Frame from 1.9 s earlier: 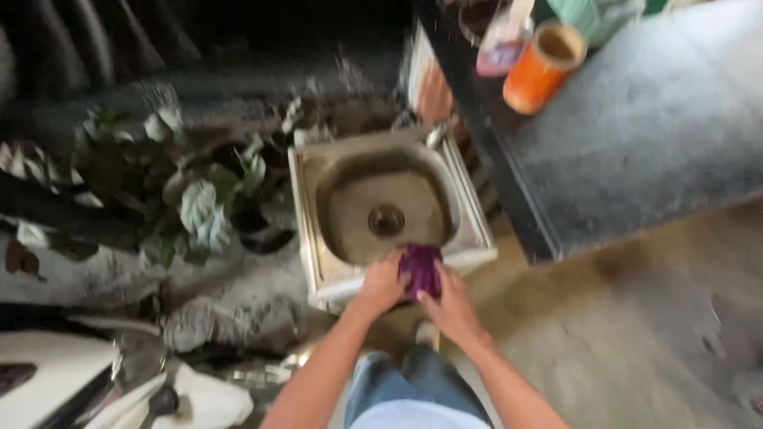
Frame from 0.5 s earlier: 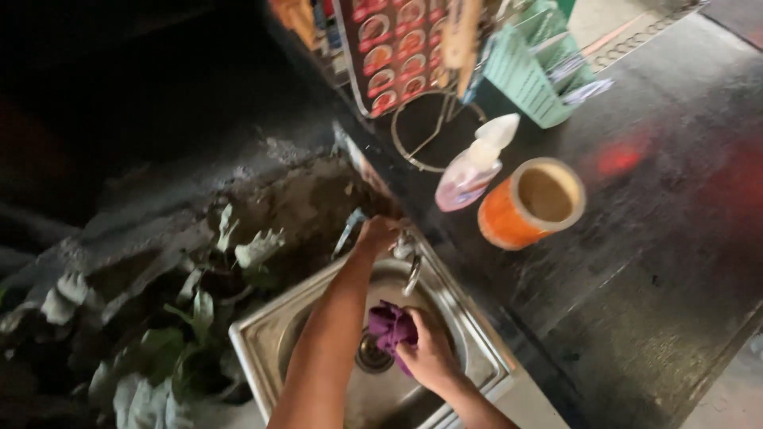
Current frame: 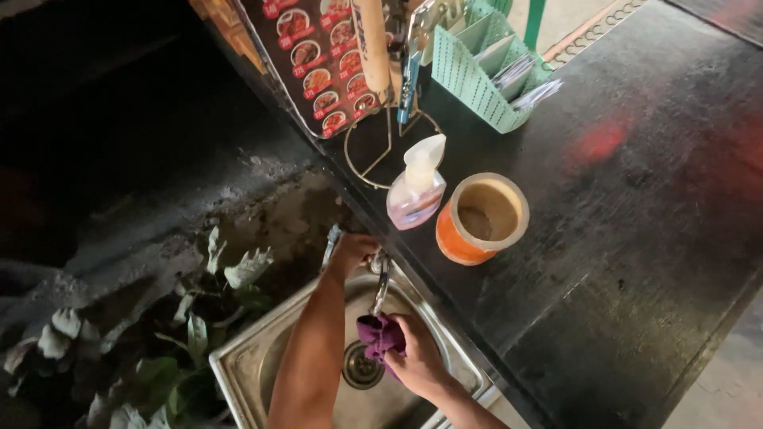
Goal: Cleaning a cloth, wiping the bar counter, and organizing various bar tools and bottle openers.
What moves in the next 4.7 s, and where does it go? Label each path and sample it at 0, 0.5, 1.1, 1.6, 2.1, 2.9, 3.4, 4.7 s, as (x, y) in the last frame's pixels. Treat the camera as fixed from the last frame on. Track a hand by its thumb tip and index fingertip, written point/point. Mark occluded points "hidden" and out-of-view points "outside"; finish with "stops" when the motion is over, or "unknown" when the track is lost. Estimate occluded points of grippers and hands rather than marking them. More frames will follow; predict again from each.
purple cloth: (379, 337) (385, 346) (393, 336) (369, 353) (373, 323) (341, 336) (369, 342) (369, 309)
chrome faucet handle: (378, 259) (378, 264) (361, 273) stops
left hand: (377, 246)/(380, 246) (370, 253)/(366, 252) (375, 315)/(392, 318) (374, 341)/(374, 325) (393, 343)/(397, 331) (325, 316)/(339, 318) (344, 320)/(357, 315) (317, 310)/(311, 293)
right hand: (388, 347)/(388, 317) (382, 347)/(393, 320) (400, 309)/(399, 305) (385, 329)/(370, 309) (359, 311)/(374, 321) (376, 318)/(378, 314) (383, 303)/(390, 295) (440, 297)/(442, 293)

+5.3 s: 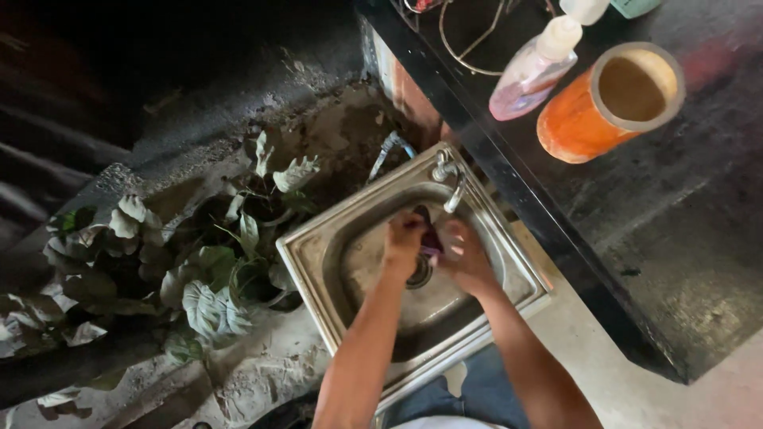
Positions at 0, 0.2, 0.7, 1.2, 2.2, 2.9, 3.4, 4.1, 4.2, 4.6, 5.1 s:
purple cloth: (428, 236) (440, 237) (434, 247) (430, 250) (429, 245) (430, 239) (426, 277) (445, 304) (448, 309) (468, 337) outside
left hand: (427, 225)/(425, 218) (416, 237)/(420, 222) (414, 231)/(433, 223) (431, 246)/(426, 221) (438, 166)/(445, 164) (436, 164)/(445, 158) (405, 250)/(423, 258) (444, 292)/(437, 298) (444, 298)/(442, 295) (456, 353)/(478, 310) outside
right hand: (434, 255)/(435, 225) (435, 245)/(442, 221) (417, 247)/(419, 240) (428, 211)/(433, 223) (419, 219)/(424, 219) (416, 217)/(422, 214) (411, 263)/(419, 266) (433, 263)/(429, 271) (430, 267)/(427, 274) (461, 356)/(471, 296) outside

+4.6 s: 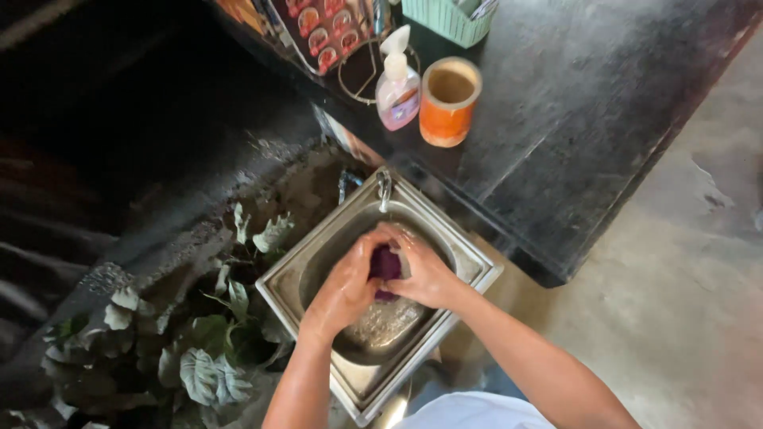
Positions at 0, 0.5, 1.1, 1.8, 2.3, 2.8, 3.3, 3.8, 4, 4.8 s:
purple cloth: (385, 267) (642, 268) outside outside outside outside outside outside outside outside
left hand: (378, 279)/(380, 238) (637, 243)/(655, 213) outside outside outside (698, 25)/outside (718, 24)/(683, 3) outside outside outside
right hand: (387, 287)/(384, 240) (652, 266)/(661, 210) outside outside outside outside outside outside outside outside

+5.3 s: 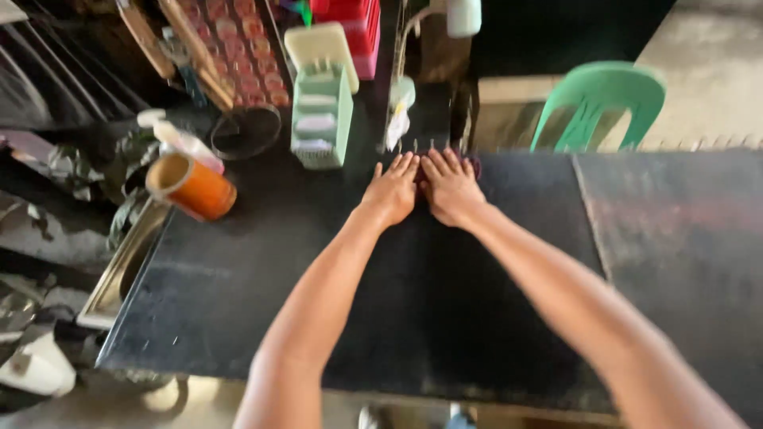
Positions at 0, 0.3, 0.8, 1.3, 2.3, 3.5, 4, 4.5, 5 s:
purple cloth: (436, 174) (414, 347) (401, 194) (291, 275) (330, 243) (202, 255) (168, 309) (277, 211) (296, 203)
orange bamboo cup: (191, 187) (191, 187) (191, 187) (191, 187) (191, 187) (18, 219) (159, 224) (269, 230) (279, 232)
left hand: (412, 188)/(413, 160) (377, 378)/(382, 325) (375, 201)/(374, 175) (265, 311)/(262, 271) (231, 244)/(205, 207) (28, 242)/outside (136, 224)/(144, 201) (260, 221)/(261, 205) (262, 219)/(276, 203)
right hand: (422, 190)/(424, 160) (404, 377)/(397, 319) (381, 207)/(379, 176) (288, 308)/(277, 264) (330, 256)/(342, 219) (213, 276)/(205, 240) (174, 326)/(172, 302) (279, 205)/(296, 191) (293, 205)/(294, 201)

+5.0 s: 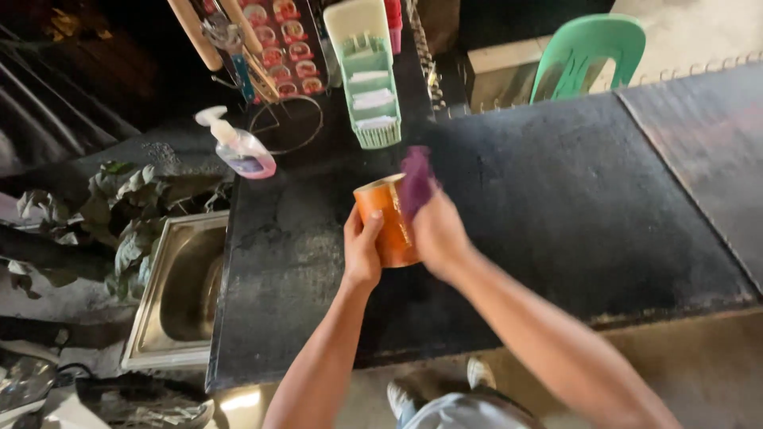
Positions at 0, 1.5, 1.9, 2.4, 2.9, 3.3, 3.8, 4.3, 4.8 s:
purple cloth: (415, 182) (411, 177) (398, 174) (425, 205) (416, 227) (381, 181) (355, 193) (339, 206) (372, 220)
orange bamboo cup: (389, 220) (396, 214) (386, 223) (369, 203) (352, 207) (379, 235) (267, 217) (254, 227) (293, 222)
left hand: (382, 208)/(382, 191) (356, 201)/(380, 199) (357, 200)/(380, 196) (341, 202)/(371, 192) (338, 204)/(351, 191) (393, 264)/(351, 203) (281, 238)/(235, 193) (248, 165)/(229, 137) (255, 169)/(232, 143)
right hand: (418, 184)/(406, 183) (406, 172)/(393, 174) (405, 183)/(400, 175) (406, 223)/(420, 188) (408, 243)/(406, 225) (385, 175)/(371, 179) (341, 230)/(349, 198) (321, 243)/(338, 194) (273, 258)/(311, 183)

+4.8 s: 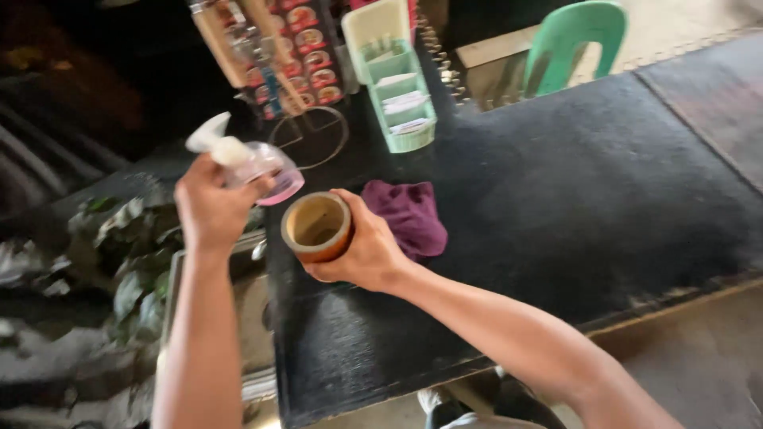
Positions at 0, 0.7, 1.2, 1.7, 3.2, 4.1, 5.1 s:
orange bamboo cup: (320, 230) (711, 168) (750, 173) (746, 163) stops
pink soap pump bottle: (256, 168) (628, 121) (693, 128) (701, 114) stops
metal rack with bottle openers: hidden hidden hidden hidden (282, 86) (507, 61) (729, 112)
left hand: (274, 180)/(247, 155) (641, 135)/(622, 107) (710, 147)/(690, 109) (625, 153)/(599, 112) (289, 135)/(289, 121) (474, 135)/(474, 137) (639, 175)/(656, 168)
right hand: (311, 268)/(336, 186) (692, 184)/(757, 128) (738, 186)/outside outside (313, 134)/(301, 128) (501, 144)/(487, 133) (669, 187)/(669, 176)

